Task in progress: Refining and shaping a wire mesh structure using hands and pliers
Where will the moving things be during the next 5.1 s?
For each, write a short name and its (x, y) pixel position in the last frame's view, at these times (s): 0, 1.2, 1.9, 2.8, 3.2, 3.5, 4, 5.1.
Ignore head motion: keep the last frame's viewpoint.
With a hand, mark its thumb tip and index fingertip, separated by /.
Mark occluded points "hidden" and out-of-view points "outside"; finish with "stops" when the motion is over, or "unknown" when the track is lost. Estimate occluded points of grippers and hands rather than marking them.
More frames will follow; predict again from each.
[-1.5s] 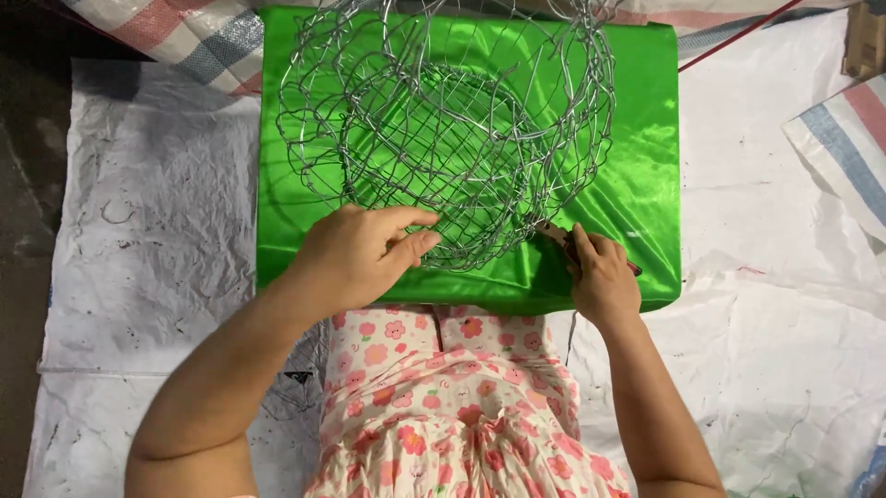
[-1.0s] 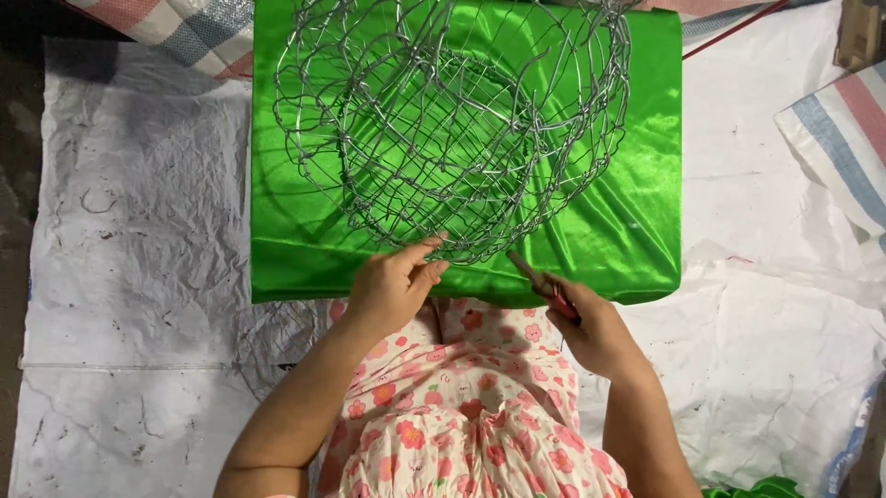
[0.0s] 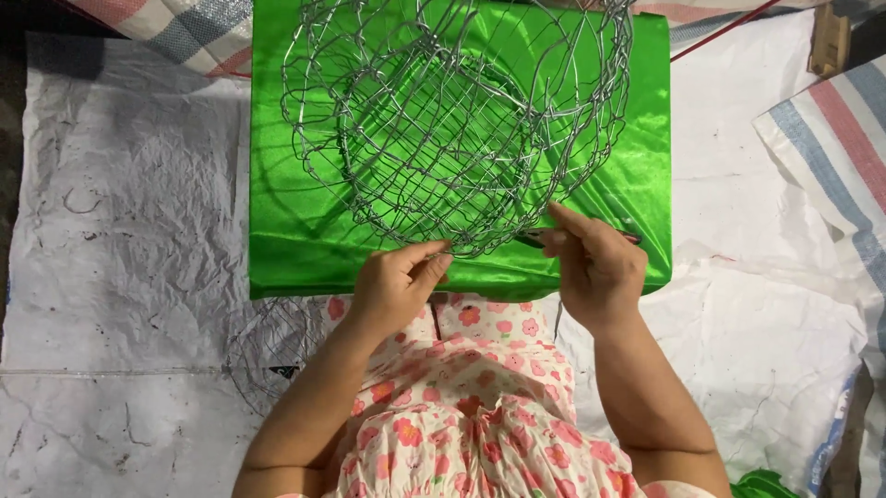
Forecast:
silver wire mesh basket: (450, 119) (460, 113) (460, 105) (459, 99) (462, 97) (456, 101) (451, 112) (449, 109)
red and black pliers: (574, 242) (574, 242) (574, 242) (574, 242) (582, 245) (579, 251) (582, 284) (585, 263)
left hand: (440, 256)/(449, 243) (465, 233)/(477, 241) (467, 228)/(473, 237) (482, 222)/(486, 188) (496, 241)/(495, 203) (494, 243)/(494, 209) (482, 243)/(492, 215) (496, 225)/(494, 212)
right hand: (555, 226)/(549, 208) (506, 199)/(505, 198) (509, 185)/(501, 179) (556, 243)/(554, 228) (588, 260)/(601, 222) (579, 279)/(591, 251) (580, 303)/(594, 318) (585, 287)/(581, 262)

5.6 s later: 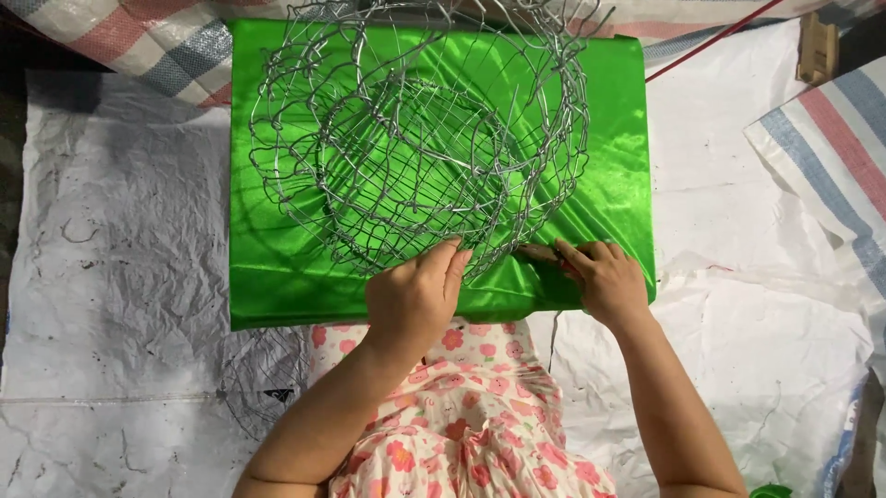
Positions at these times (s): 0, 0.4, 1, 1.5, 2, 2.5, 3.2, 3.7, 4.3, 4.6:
red and black pliers: (565, 259) (561, 263) (561, 263) (561, 263) (561, 263) (563, 271) (492, 344) (453, 336) (435, 331) (428, 327)
left hand: (471, 254)/(455, 240) (461, 258)/(455, 247) (458, 260)/(452, 270) (459, 257)/(453, 265) (456, 256)/(451, 247) (456, 256)/(437, 272) (444, 261)/(423, 287) (431, 274)/(425, 282) (439, 273)/(426, 290) (435, 284)/(438, 258)
right hand: (569, 272)/(558, 241) (546, 266)/(547, 245) (488, 240)/(499, 242) (484, 248)/(490, 244) (564, 264)/(569, 244) (562, 296)/(576, 269) (497, 365)/(469, 346) (449, 361)/(425, 331) (430, 350)/(407, 331) (425, 342)/(400, 320)

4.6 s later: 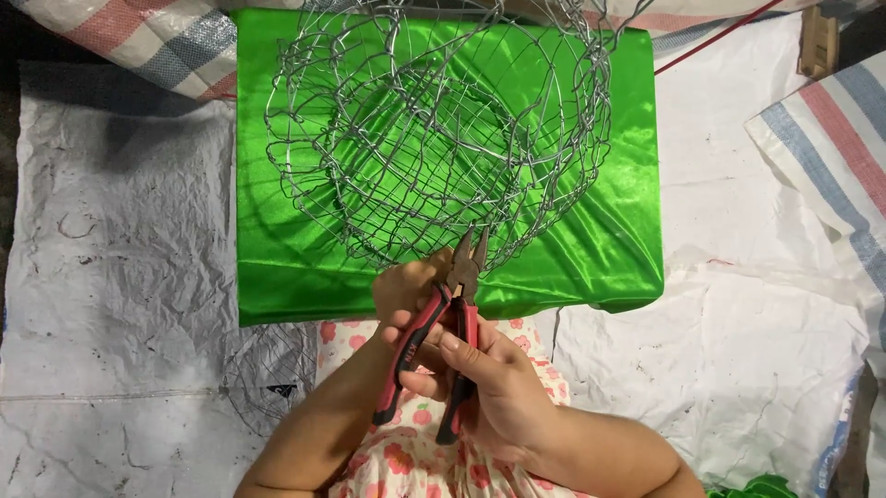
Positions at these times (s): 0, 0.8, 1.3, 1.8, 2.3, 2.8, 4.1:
red and black pliers: (447, 325) (437, 322) (450, 332) (461, 342) (589, 300) (583, 270) (592, 275)
left hand: (447, 280)/(449, 254) (422, 361)/(403, 331) (463, 297)/(465, 283) (466, 272)/(457, 276) (483, 269)/(486, 245) (479, 260)/(488, 244) (466, 242)/(471, 229)
right hand: (446, 340)/(419, 317) (450, 313)/(421, 297) (468, 328)/(446, 310) (472, 350)/(440, 338) (575, 317)/(575, 317) (587, 283)/(597, 266) (489, 241)/(491, 245)

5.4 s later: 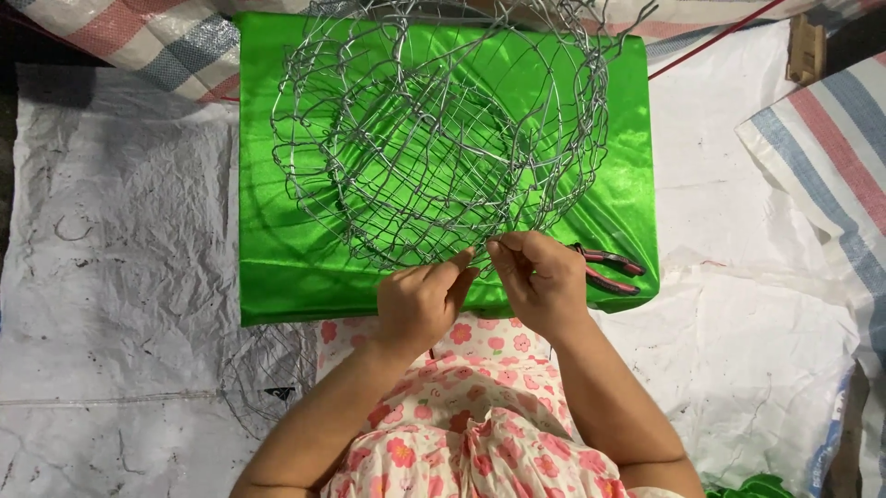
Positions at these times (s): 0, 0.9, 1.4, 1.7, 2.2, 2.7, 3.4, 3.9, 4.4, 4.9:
left hand: (469, 269)/(469, 255) (474, 254)/(452, 276) (479, 262)/(452, 275) (471, 259)/(451, 268) (472, 258)/(449, 272) (465, 265)/(454, 265) (448, 279)/(448, 267) (444, 285)/(435, 281) (436, 296)/(447, 285) (441, 272)/(433, 262)
right hand: (491, 243)/(497, 247) (499, 232)/(500, 241) (492, 234)/(497, 225) (502, 257)/(480, 229) (495, 264)/(475, 232) (491, 274)/(471, 249) (472, 265)/(462, 237) (470, 260)/(456, 237) (470, 262)/(453, 243) (467, 255)/(450, 236)

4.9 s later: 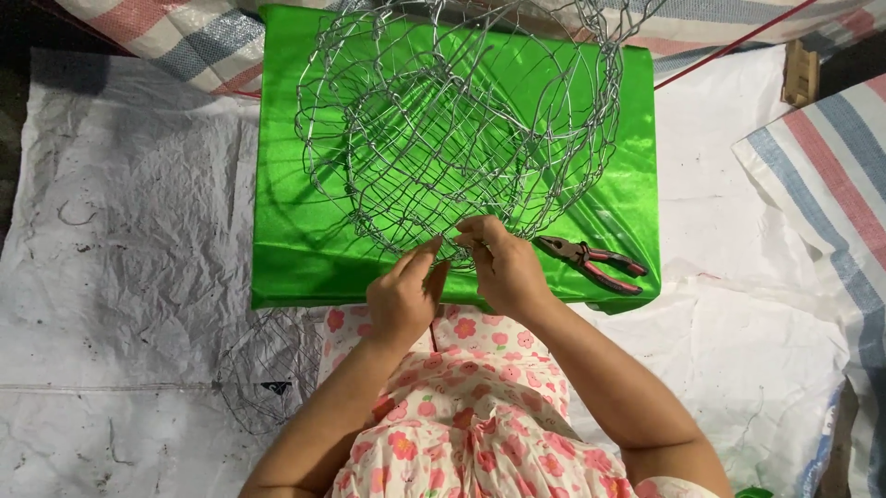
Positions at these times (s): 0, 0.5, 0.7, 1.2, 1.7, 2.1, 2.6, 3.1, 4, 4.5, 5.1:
silver wire mesh basket: (457, 129) (456, 130) (450, 131) (453, 125) (452, 121) (461, 121) (466, 126) (468, 123) (477, 121) (484, 121) (497, 124)
left hand: (451, 262)/(443, 251) (447, 256)/(449, 242) (444, 261)/(444, 244) (447, 253)/(437, 241) (448, 259)/(443, 232) (441, 258)/(452, 238) (469, 257)/(461, 251) (473, 252)/(461, 254) (472, 249)/(467, 248) (479, 249)/(477, 248) (493, 248)/(502, 218)
right hand: (476, 246)/(461, 227) (478, 247)/(466, 234) (477, 276)/(477, 266) (459, 278)/(452, 264) (455, 269)/(452, 244) (449, 258)/(444, 253) (465, 256)/(458, 251) (467, 258)/(460, 254) (522, 289)/(522, 301) (522, 270)/(532, 265) (527, 270)/(534, 261)

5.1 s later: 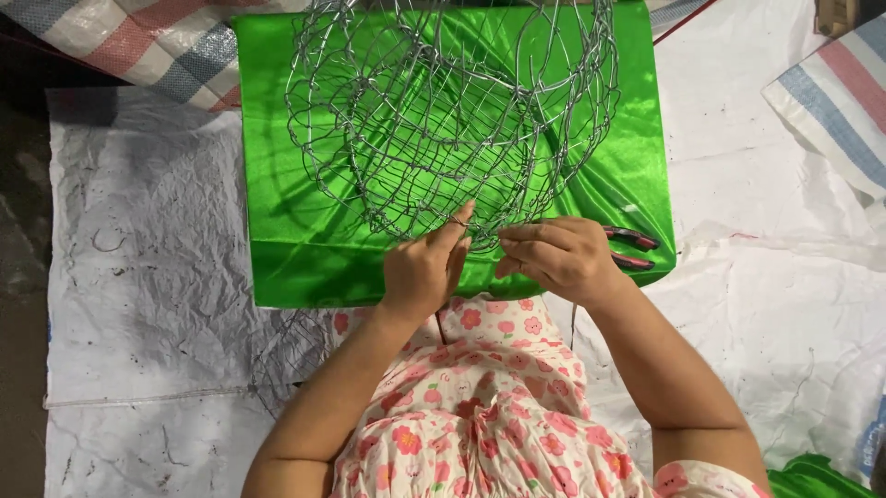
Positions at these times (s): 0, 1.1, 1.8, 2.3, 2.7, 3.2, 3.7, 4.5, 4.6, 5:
silver wire mesh basket: (450, 108) (450, 110) (452, 112) (448, 109) (450, 108) (451, 107) (448, 108) (423, 114) (415, 118) (429, 120)
left hand: (465, 236)/(472, 204) (433, 240)/(451, 220) (426, 251)/(433, 237) (457, 239)/(459, 194) (470, 231)/(477, 177) (480, 236)/(486, 222) (481, 254)/(480, 263) (450, 318)/(446, 303) (450, 318)/(445, 302) (444, 345)/(432, 319)
right hand: (495, 257)/(503, 246) (509, 210)/(488, 203) (505, 199)/(492, 189) (499, 213)/(481, 190) (491, 221)/(490, 213) (495, 216)/(488, 217) (496, 211)/(479, 213) (471, 229)/(448, 223) (460, 257)/(441, 249) (435, 301)/(428, 292)

